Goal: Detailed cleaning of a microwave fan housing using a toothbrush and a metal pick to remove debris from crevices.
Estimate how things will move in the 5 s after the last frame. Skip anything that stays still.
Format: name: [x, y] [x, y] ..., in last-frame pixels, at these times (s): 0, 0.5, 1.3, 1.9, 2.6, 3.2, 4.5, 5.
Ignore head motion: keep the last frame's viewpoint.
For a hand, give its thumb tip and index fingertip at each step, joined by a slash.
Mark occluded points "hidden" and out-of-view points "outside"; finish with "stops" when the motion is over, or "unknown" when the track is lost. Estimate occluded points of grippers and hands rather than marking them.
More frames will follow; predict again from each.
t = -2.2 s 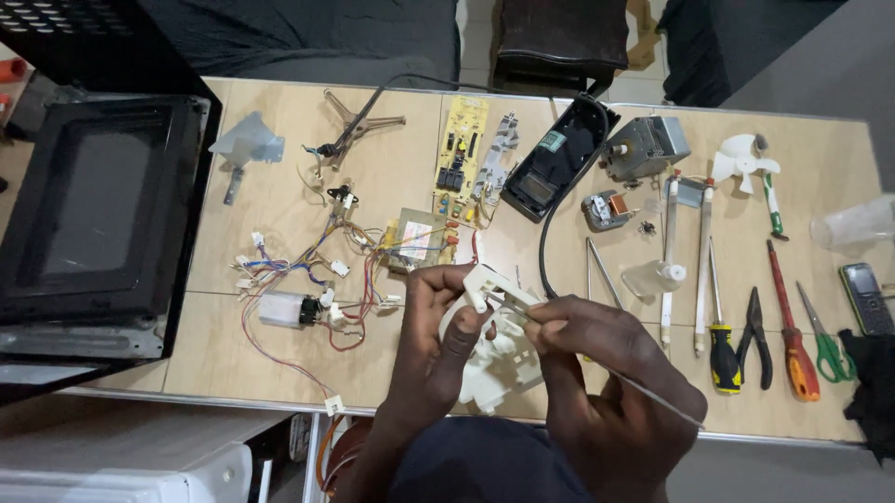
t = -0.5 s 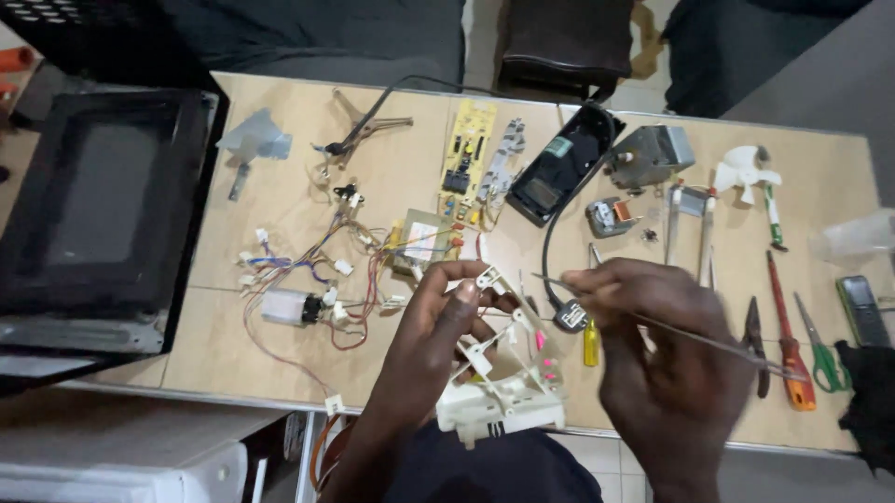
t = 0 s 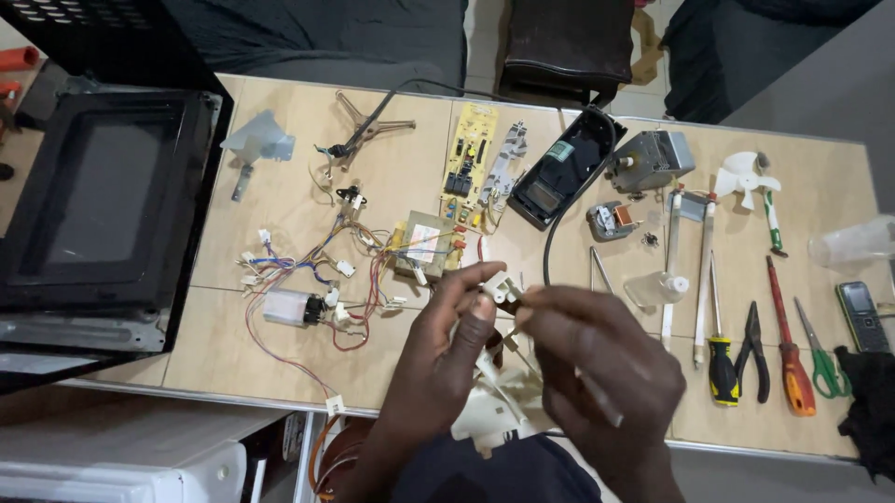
white plastic fan housing: [499, 381] [501, 385] [507, 391] [502, 398] [503, 402] [518, 405] [515, 390] [513, 389]
thin metal pick: [576, 366] [601, 358] [705, 382] [671, 274] [590, 354] [581, 342] [560, 321] [546, 318]
left hand: [488, 302]/[505, 265] [486, 307]/[506, 287] [485, 310]/[505, 308] [470, 319]/[494, 300] [472, 320]/[500, 280] [503, 327]/[531, 289] stops
right hand: [543, 325]/[519, 323] [548, 323]/[542, 320] [622, 342]/[661, 335] [673, 320]/[654, 321] [609, 381]/[611, 351] [581, 342]/[582, 331] [541, 314]/[537, 307] [562, 329]/[532, 335]

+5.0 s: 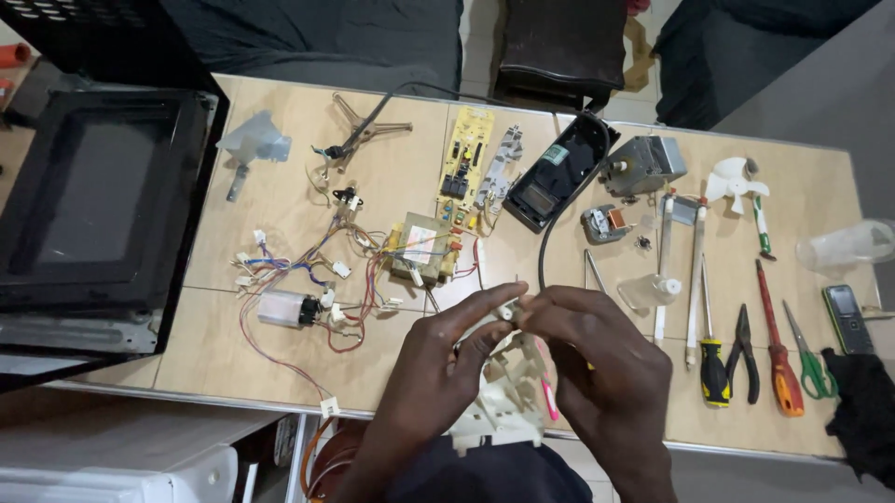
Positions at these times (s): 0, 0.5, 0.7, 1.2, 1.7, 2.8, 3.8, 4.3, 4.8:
thin metal pick: [540, 314] [527, 311] [528, 313] [524, 316] [528, 320] [514, 306] [536, 329] stops
left hand: [503, 322]/[524, 286] [493, 317]/[517, 280] [489, 314]/[510, 279] [490, 314]/[505, 274] [489, 319]/[508, 277] [497, 319]/[519, 279] stops
right hand: [556, 325]/[527, 330] [559, 334]/[531, 336] [569, 335]/[538, 342] [553, 339]/[538, 349] [573, 368]/[539, 347] [534, 315]/[520, 317] [523, 340]/[550, 336] stops

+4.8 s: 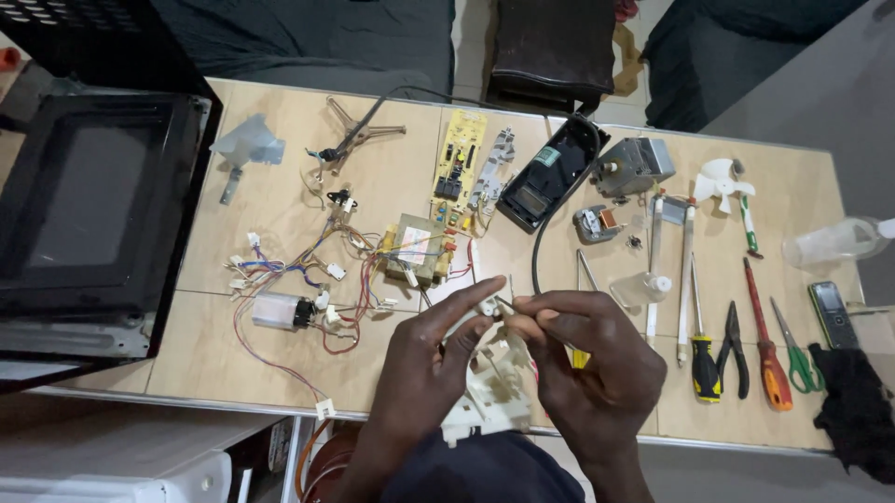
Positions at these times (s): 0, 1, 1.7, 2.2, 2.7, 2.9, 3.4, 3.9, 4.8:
white plastic fan housing: [495, 380] [464, 364] [464, 366] [465, 367] [465, 366] [465, 366] [465, 364] [466, 366] [468, 372]
thin metal pick: [531, 321] [585, 330] [577, 330] [577, 331] [577, 330] [577, 330] [577, 328] [580, 331] [581, 336]
left hand: [487, 315]/[505, 277] [450, 306]/[463, 268] [452, 305]/[464, 270] [452, 309]/[465, 271] [451, 308]/[464, 272] [452, 308]/[464, 271] [452, 307]/[464, 270] [455, 309]/[467, 271] [455, 312]/[469, 276]
right hand: [517, 328]/[541, 326] [565, 318]/[598, 328] [555, 320]/[586, 326] [555, 319]/[584, 328] [553, 321]/[584, 327] [555, 319]/[583, 325] [553, 318]/[584, 324] [555, 319]/[585, 328] [557, 324]/[586, 328]

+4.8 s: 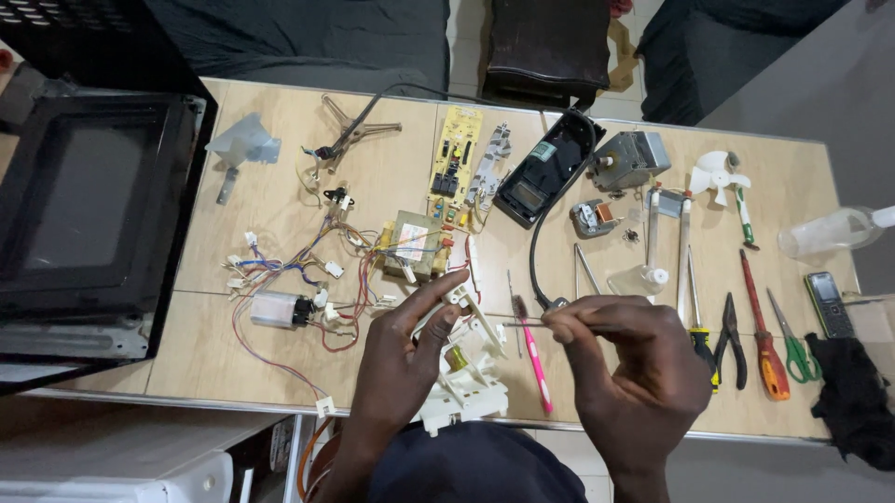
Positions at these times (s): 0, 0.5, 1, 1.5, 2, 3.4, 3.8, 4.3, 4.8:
white plastic fan housing: [468, 366] [487, 380] [489, 376] [491, 377] [487, 377] [491, 382] [496, 381] [490, 375] [490, 376]
thin metal pick: [580, 327] [627, 329] [596, 333] [572, 347] [599, 350] [562, 362] [558, 336] [590, 339] [551, 341]
left hand: [455, 306]/[469, 270] [479, 311]/[485, 274] [478, 311]/[485, 285] [482, 314]/[489, 287] [481, 321]/[488, 293] [480, 328]/[501, 301] [489, 321]/[504, 300] [487, 317]/[494, 293] [487, 310]/[490, 285]
right hand: [557, 316]/[585, 320] [640, 321]/[669, 318] [602, 328]/[614, 314] [553, 347]/[559, 329] [612, 411]/[602, 356] [535, 373]/[522, 326] [549, 327]/[529, 308] [638, 393]/[607, 331] [544, 353]/[510, 328]

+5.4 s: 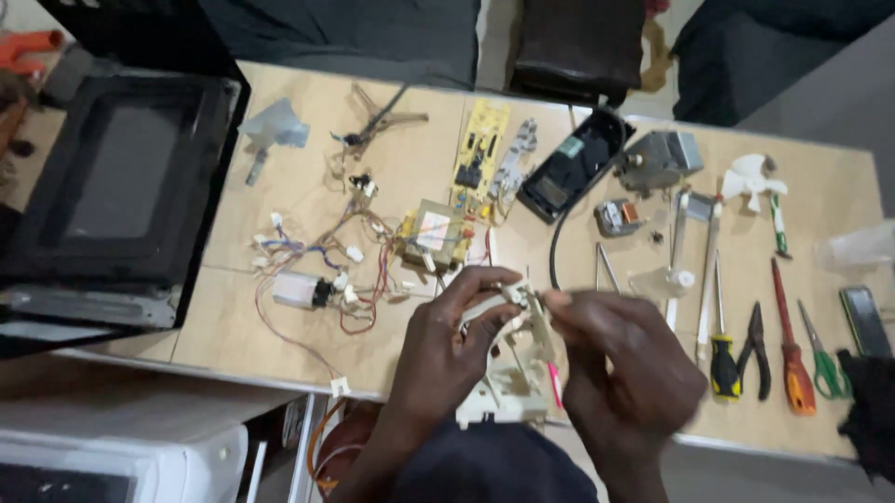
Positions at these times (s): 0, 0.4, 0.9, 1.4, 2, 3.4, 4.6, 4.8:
white plastic fan housing: [508, 363] [502, 370] [503, 374] [472, 359] [442, 343] [460, 294] [499, 313] [505, 305]
thin metal pick: [543, 307] [533, 303] hidden hidden [561, 340] hidden hidden hidden
pink toothbrush: [554, 377] [554, 377] [554, 377] [554, 377] [554, 377] [564, 303] [573, 293] [579, 259]
left hand: [511, 302]/[519, 285] [504, 307]/[512, 287] [487, 322]/[514, 293] [470, 304]/[474, 283] [419, 288]/[426, 272] [497, 311]/[497, 275] [488, 291]/[486, 254] [490, 293]/[492, 257]
right hand: [565, 314]/[553, 305] [522, 309]/[543, 296] [515, 308]/[536, 297] [824, 273]/[745, 303] [562, 356]/[563, 351] [579, 330]/[564, 305] [571, 320]/[570, 307] [566, 287]/[564, 272]

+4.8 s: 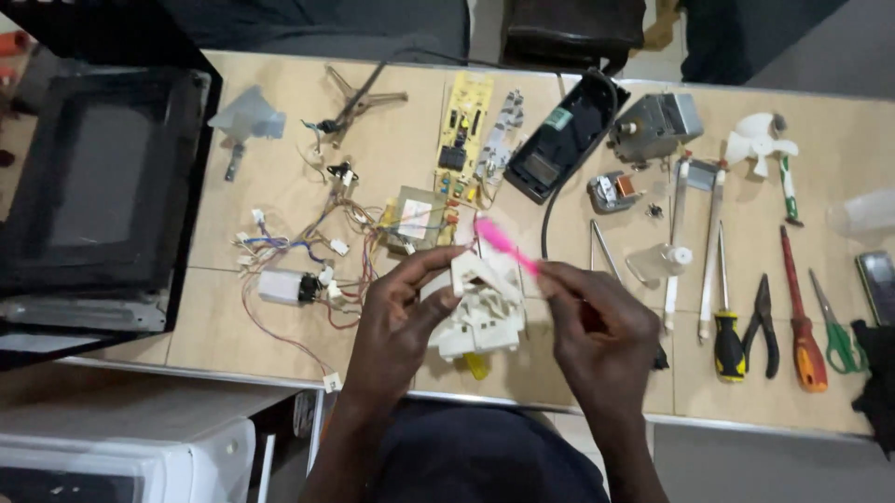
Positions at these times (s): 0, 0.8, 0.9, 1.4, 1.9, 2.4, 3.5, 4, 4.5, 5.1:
white plastic fan housing: [478, 300] [428, 282] [428, 271] [425, 260] [414, 263] [417, 260] [455, 273] [464, 267] [501, 260] [503, 267]
pink toothbrush: [523, 260] [534, 310] [571, 307] [515, 305] [520, 305] [537, 307] [507, 296] [603, 285] [612, 240] [639, 261]
left hand: [460, 290]/[465, 250] [440, 283]/[450, 241] [437, 285]/[445, 243] [462, 290]/[471, 251] [447, 297]/[430, 231] [449, 280]/[431, 231] [499, 314]/[463, 232] [501, 313]/[471, 232] [479, 331]/[436, 274] [430, 293]/[427, 233]
right hand: [544, 279]/[541, 263] [551, 334]/[549, 310] [592, 334]/[594, 309] [539, 328]/[536, 310] [537, 326]/[536, 306] [552, 328]/[554, 310] [522, 320]/[519, 296] [584, 309]/[578, 273] [564, 277]/[552, 245] [578, 298]/[570, 255]

